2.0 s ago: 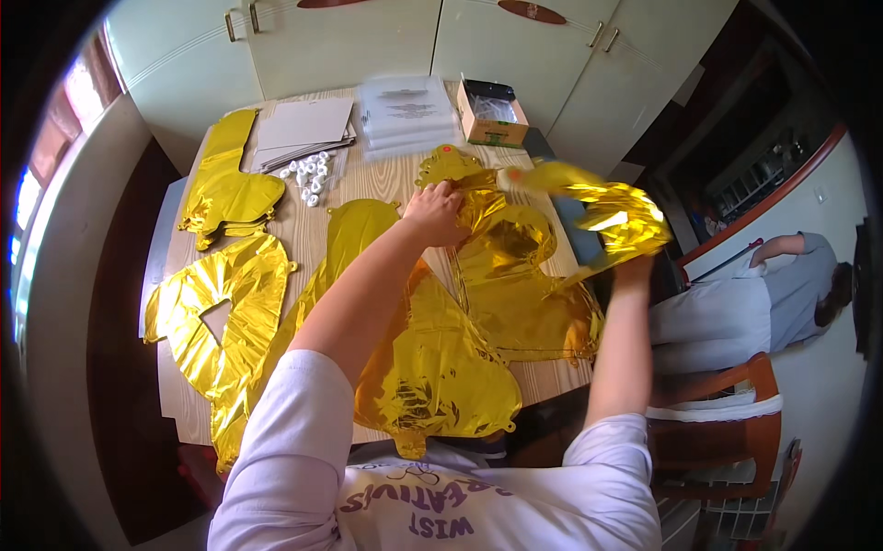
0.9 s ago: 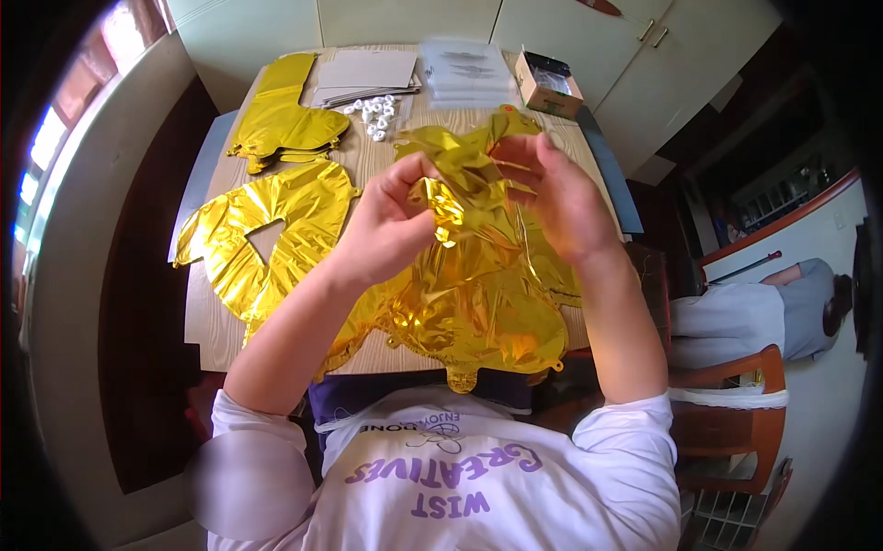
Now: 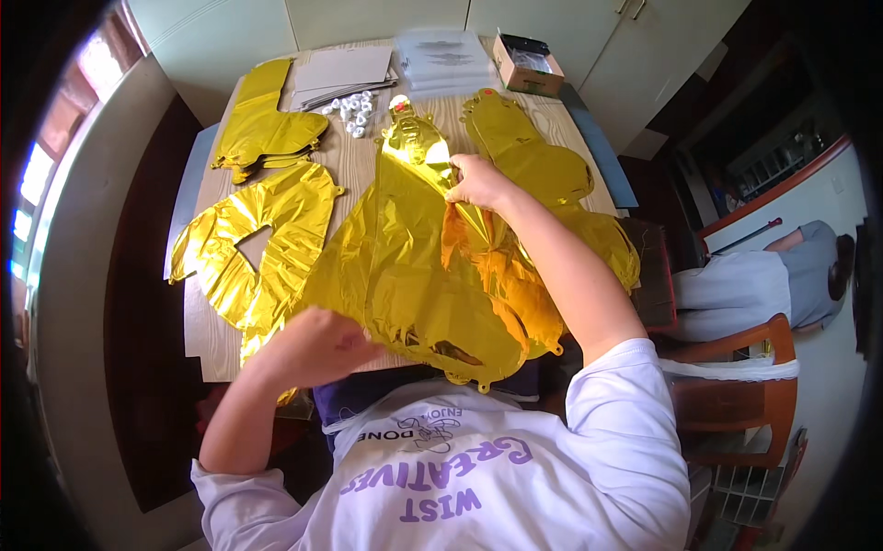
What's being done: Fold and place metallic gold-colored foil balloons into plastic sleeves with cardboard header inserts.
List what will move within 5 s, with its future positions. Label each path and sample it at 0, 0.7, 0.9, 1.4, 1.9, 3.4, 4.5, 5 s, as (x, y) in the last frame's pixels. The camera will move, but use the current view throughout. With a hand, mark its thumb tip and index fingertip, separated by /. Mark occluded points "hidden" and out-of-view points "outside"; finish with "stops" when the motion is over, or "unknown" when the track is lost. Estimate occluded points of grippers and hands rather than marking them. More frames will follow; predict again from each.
gold foil number balloon: (425, 262) (443, 256) (427, 258) (395, 257) (401, 259) (400, 283) hidden hidden
gold foil number balloon: (524, 296) (524, 296) (524, 296) (468, 247) (531, 204) (527, 277) (455, 272) (460, 282)
left hand: (385, 346)/(369, 349) (420, 314)/(426, 250) (416, 339)/(420, 278) (355, 303)/(354, 297) (382, 306)/(381, 297) (480, 170)/(467, 143) (428, 244)/(423, 207) (441, 272)/(437, 236)
right hand: (450, 195)/(449, 163) (480, 199)/(476, 182) (465, 220)/(457, 204) (496, 295)/(510, 270) (571, 174)/(560, 165) (609, 348)/(590, 319) (523, 307)/(550, 300) (540, 291)/(562, 286)

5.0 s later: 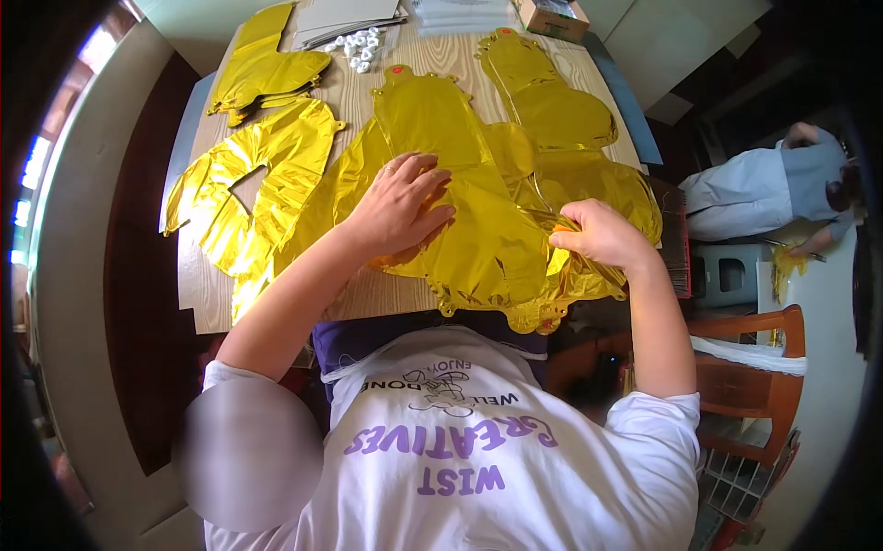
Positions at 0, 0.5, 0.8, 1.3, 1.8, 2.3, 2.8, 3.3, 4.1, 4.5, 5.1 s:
left hand: (447, 213)/(444, 174) (446, 243)/(448, 192) (456, 325)/(470, 285) (437, 313)/(445, 297) (426, 325)/(435, 312) (430, 248)/(432, 197) (429, 255)/(437, 202) (436, 252)/(447, 200) (441, 240)/(453, 198) (442, 252)/(457, 211) (446, 256)/(457, 211)
right hand: (555, 240)/(578, 236) (556, 245)/(577, 234) (558, 242)/(570, 233) (600, 262)/(620, 265) (564, 302)/(554, 288) (546, 298)/(542, 294) (552, 303)/(549, 290) (555, 296)/(552, 286) (549, 286)/(544, 280) (550, 286)/(546, 279) (532, 292)/(535, 291)

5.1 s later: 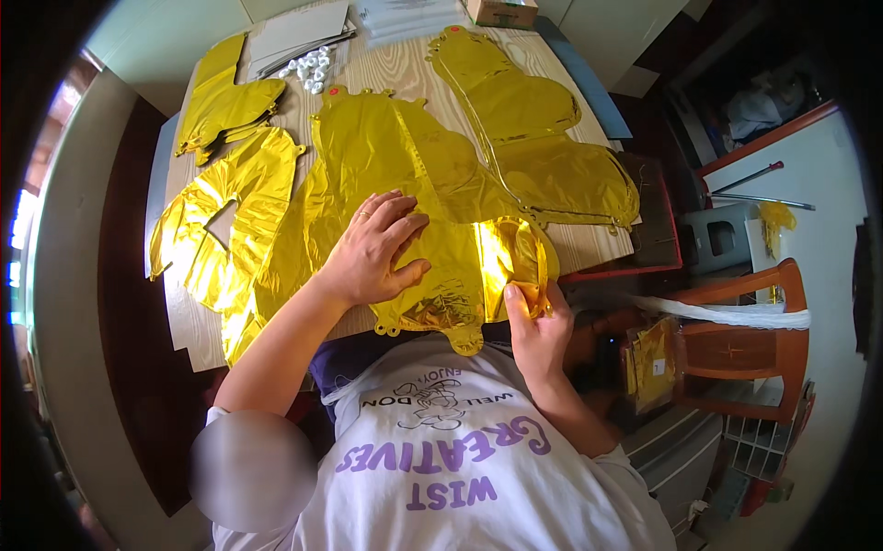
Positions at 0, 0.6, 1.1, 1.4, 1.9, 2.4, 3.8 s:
gold foil number balloon: (425, 220) (408, 210) (413, 214) (415, 214) (413, 216) (414, 215) (413, 200)
left hand: (420, 264)/(424, 218) (411, 266)/(425, 216) (406, 274)/(425, 217) (411, 268)/(425, 216) (403, 247)/(425, 217) (410, 243)/(423, 217) (429, 257)/(447, 219)
right hand: (511, 287)/(514, 286) (455, 316)/(455, 300) (441, 326)/(435, 300) (485, 268)/(472, 245) (466, 271)/(458, 234) (464, 270)/(456, 234) (455, 275)/(450, 232)

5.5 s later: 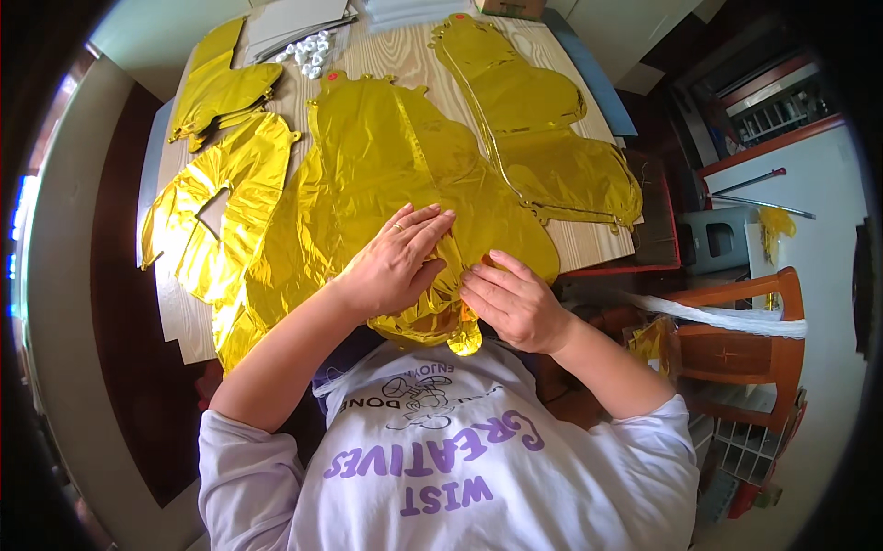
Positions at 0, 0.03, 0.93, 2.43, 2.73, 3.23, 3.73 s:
left hand: (436, 264)/(452, 216) (436, 263)/(451, 214) (413, 207)/(412, 179) (388, 182)/(387, 164) (400, 152)/(410, 127) (344, 180)/(336, 158) (344, 202)/(346, 179)
right hand: (482, 312)/(469, 289) (482, 311)/(469, 289) (465, 151)/(477, 134) (431, 173)/(418, 149) (430, 175)/(420, 148) (441, 170)/(431, 142) (460, 167)/(454, 139)

